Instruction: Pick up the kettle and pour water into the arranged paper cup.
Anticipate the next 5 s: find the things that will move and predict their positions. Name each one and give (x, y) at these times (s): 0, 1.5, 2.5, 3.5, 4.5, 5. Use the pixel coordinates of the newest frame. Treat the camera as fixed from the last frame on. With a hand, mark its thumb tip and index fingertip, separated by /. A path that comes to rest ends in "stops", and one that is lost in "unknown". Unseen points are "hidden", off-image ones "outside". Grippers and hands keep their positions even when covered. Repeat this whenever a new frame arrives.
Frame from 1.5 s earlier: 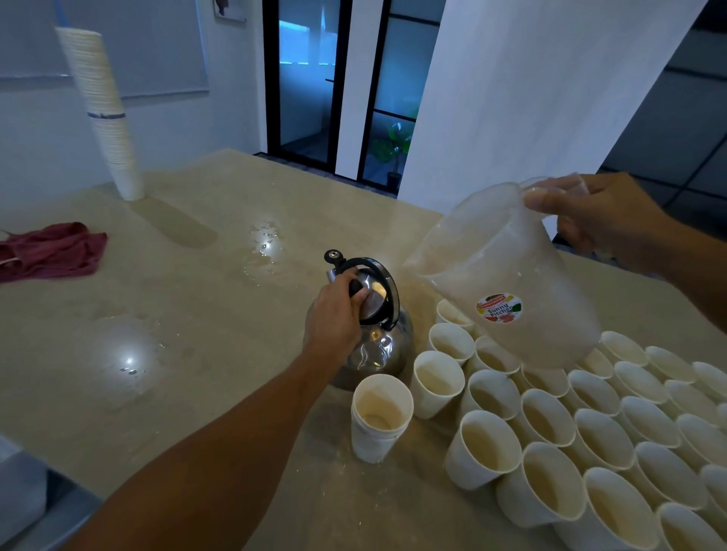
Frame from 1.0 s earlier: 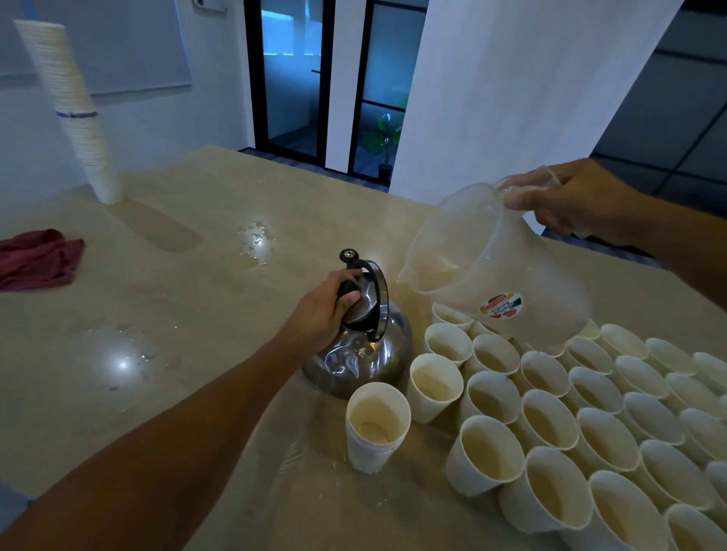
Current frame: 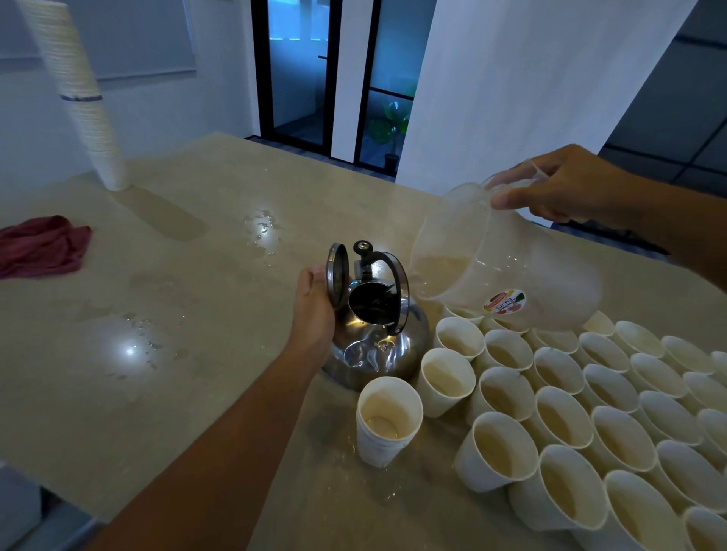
steel kettle lid with black knob: (336, 275) (342, 277) (342, 277) (362, 259) outside outside
translucent plastic pitcher with sticker: (505, 259) (485, 256) (468, 248) (578, 215) outside outside
left hand: (321, 268)/(338, 273) (324, 269)/(341, 279) (321, 269)/(340, 277) (354, 244)/(349, 254) outside outside
right hand: (496, 195)/(488, 182) (458, 209)/(448, 199) (405, 224)/(398, 209) (622, 90)/(625, 113) outside outside

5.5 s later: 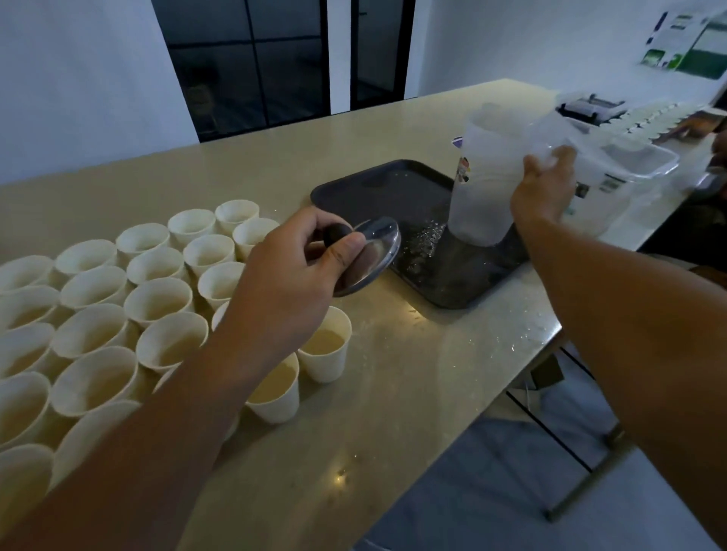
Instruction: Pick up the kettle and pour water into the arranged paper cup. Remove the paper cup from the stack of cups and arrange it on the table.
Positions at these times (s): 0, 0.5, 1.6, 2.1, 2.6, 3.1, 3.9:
steel kettle lid with black knob: (363, 256) (370, 255) outside outside outside outside outside
left hand: (359, 232)/(357, 229) (369, 232)/(367, 231) outside outside outside outside outside
right hand: (537, 158)/(550, 156) (546, 155)/(559, 151) outside unknown

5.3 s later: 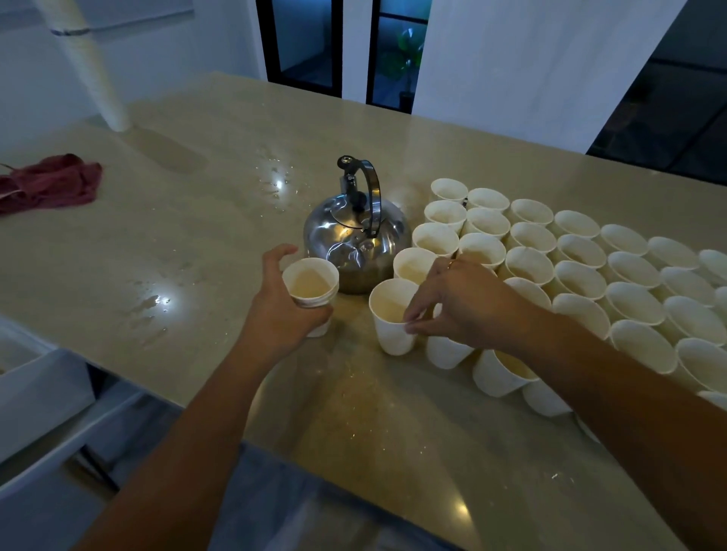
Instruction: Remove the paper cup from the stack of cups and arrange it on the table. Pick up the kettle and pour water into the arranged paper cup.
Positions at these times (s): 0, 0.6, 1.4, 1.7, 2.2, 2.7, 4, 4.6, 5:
steel kettle with black handle: (357, 240) (357, 240) (346, 228) (356, 156) (527, 151) (580, 214) (584, 242) (560, 249) (568, 258)
steel kettle lid with black knob: (356, 211) (356, 211) (356, 211) (373, 120) (533, 99) (568, 168) (561, 193) (546, 191) (545, 201)
left hand: (335, 309)/(294, 247) (330, 224)/(305, 170) (342, 163)/(359, 156) (368, 55)/(374, 55) (515, 24)/(496, 22) (544, 117)/(520, 120) (530, 155)/(511, 159) (511, 153)/(491, 154) (504, 171)/(485, 173)
right hand: (402, 325)/(398, 317) (394, 178)/(400, 164) (355, 162)/(365, 181) (381, 48)/(381, 76) outside (546, 83)/(550, 83) (522, 122)/(518, 119) (516, 109)/(500, 109) (504, 130)/(488, 130)

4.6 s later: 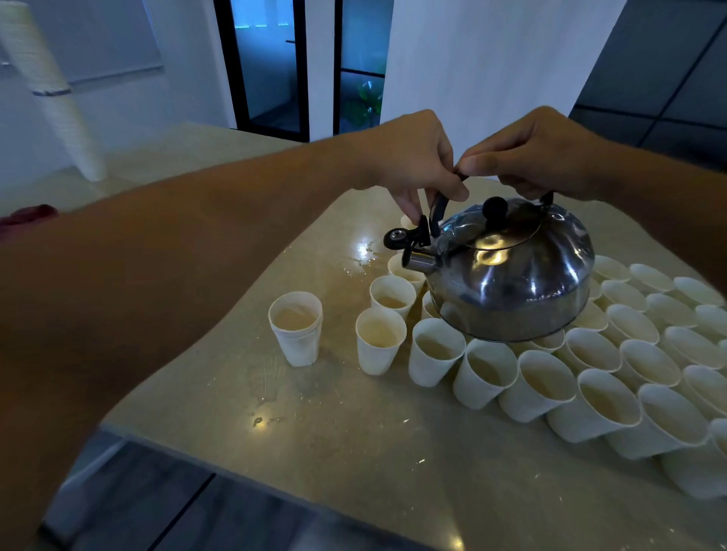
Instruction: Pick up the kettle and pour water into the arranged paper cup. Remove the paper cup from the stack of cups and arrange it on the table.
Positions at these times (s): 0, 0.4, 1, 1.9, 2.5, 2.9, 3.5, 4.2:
steel kettle with black handle: (510, 270) (516, 277) (524, 276) (515, 277) (535, 250) hidden hidden outside
steel kettle lid with black knob: (496, 223) (496, 232) (501, 231) (502, 225) (535, 191) hidden hidden outside
white paper cup (nested stack): (296, 328) (296, 328) (296, 328) (296, 328) (298, 335) hidden hidden outside
left hand: (464, 195)/(448, 195) (460, 209)/(446, 211) (463, 214)/(448, 215) (472, 188)/(451, 196) (326, 344)/(318, 308) unknown
right hand: (464, 162)/(452, 162) (456, 179)/(444, 178) (455, 183)/(444, 181) (468, 162)/(466, 176) (519, 107)/(549, 142) unknown

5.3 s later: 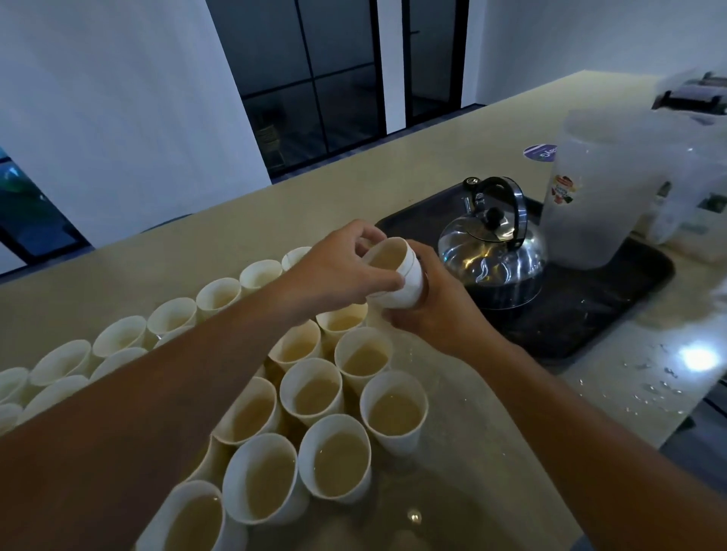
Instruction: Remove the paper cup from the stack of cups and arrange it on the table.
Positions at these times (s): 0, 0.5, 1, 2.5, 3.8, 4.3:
white paper cup (nested stack): (395, 273) (403, 283) (406, 284) (411, 257) (452, 269) (440, 304)
white paper cup: hidden hidden hidden hidden (374, 240) (374, 287)
left hand: (408, 274)/(389, 232) (417, 285)/(402, 241) (395, 267)/(398, 252) (418, 297)/(405, 219) (388, 219)/(358, 196) (389, 284)/(386, 252)
right hand: (380, 317)/(395, 245) (382, 321)/(400, 255) (392, 315)/(422, 257) (439, 259)/(430, 258) (488, 264)/(487, 259) (468, 302)/(466, 299)

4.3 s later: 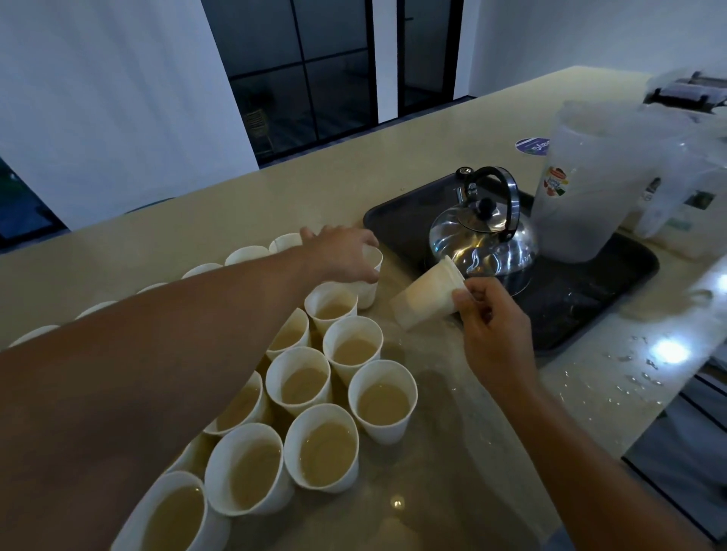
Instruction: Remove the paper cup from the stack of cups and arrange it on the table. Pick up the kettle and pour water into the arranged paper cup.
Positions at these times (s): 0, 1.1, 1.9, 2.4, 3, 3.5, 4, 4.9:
steel kettle with black handle: (483, 244) (483, 244) (483, 244) (483, 244) (483, 244) (467, 258) (424, 261) (350, 266)
steel kettle lid with black knob: (485, 215) (485, 215) (485, 215) (485, 215) (485, 215) (487, 221) (463, 211) (412, 211)
white paper cup (nested stack): (431, 293) (490, 240) (409, 340) stops
white paper cup: hidden (408, 248) (389, 288) (387, 302) stops
left hand: (379, 273)/(376, 241) (431, 271)/(415, 214) (397, 311)/(419, 261) (394, 324)/(425, 267) (392, 277)/(421, 249) (360, 256)/(385, 227) (337, 228)/(372, 209) (321, 243)/(354, 221)
right hand: (458, 292)/(457, 288) (534, 241)/(531, 237) (419, 369)/(413, 359) (427, 387)/(399, 333) (489, 196)/(503, 177) (502, 174)/(497, 184) (444, 156)/(452, 149) (374, 177)/(377, 168)

